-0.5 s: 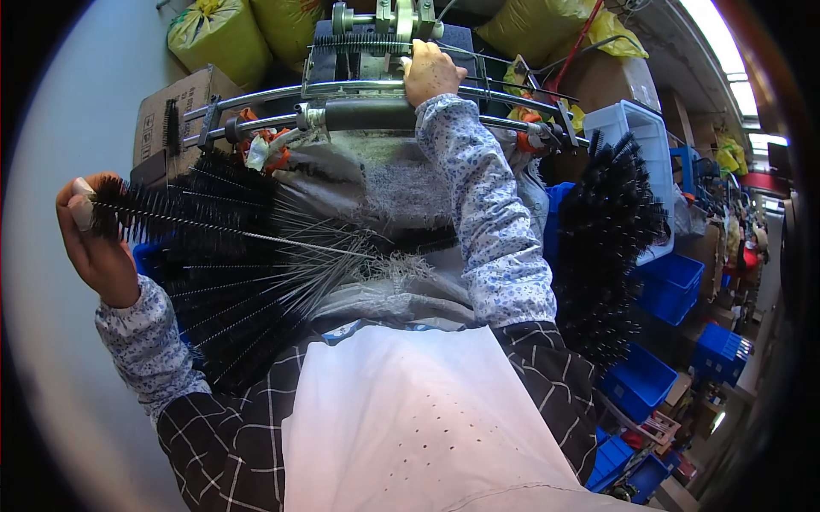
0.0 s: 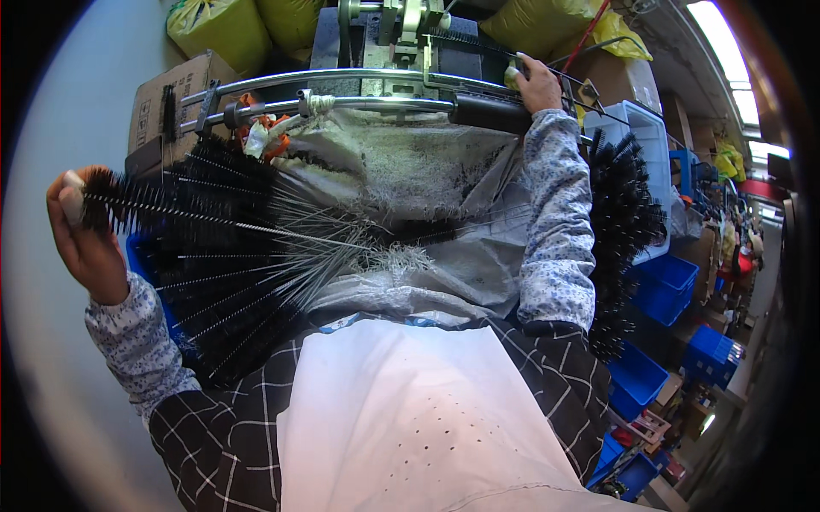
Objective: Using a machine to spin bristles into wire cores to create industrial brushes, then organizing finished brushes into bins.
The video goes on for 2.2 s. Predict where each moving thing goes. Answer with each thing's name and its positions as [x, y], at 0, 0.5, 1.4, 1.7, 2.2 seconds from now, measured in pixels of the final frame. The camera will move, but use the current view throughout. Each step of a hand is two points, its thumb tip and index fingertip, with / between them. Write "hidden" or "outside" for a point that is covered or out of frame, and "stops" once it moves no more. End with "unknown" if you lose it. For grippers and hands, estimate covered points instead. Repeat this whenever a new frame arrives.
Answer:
black bristle brush with wire stem: [167, 211] [272, 149] [468, 53] [473, 41] [493, 52]
black bristle brush with wire stem: [489, 52] [516, 92] hidden hidden hidden
black bristle brush with wire stem: hidden hidden hidden [171, 171] [161, 186]
left hand: [65, 203]/[78, 173] [161, 126]/[182, 108] [183, 175]/[177, 178] [85, 160]/[94, 144] [48, 195]/[55, 168]
right hand: [510, 67]/[518, 53] [566, 109]/[558, 98] [477, 61]/[475, 44] [478, 52]/[469, 34] [514, 70]/[523, 56]

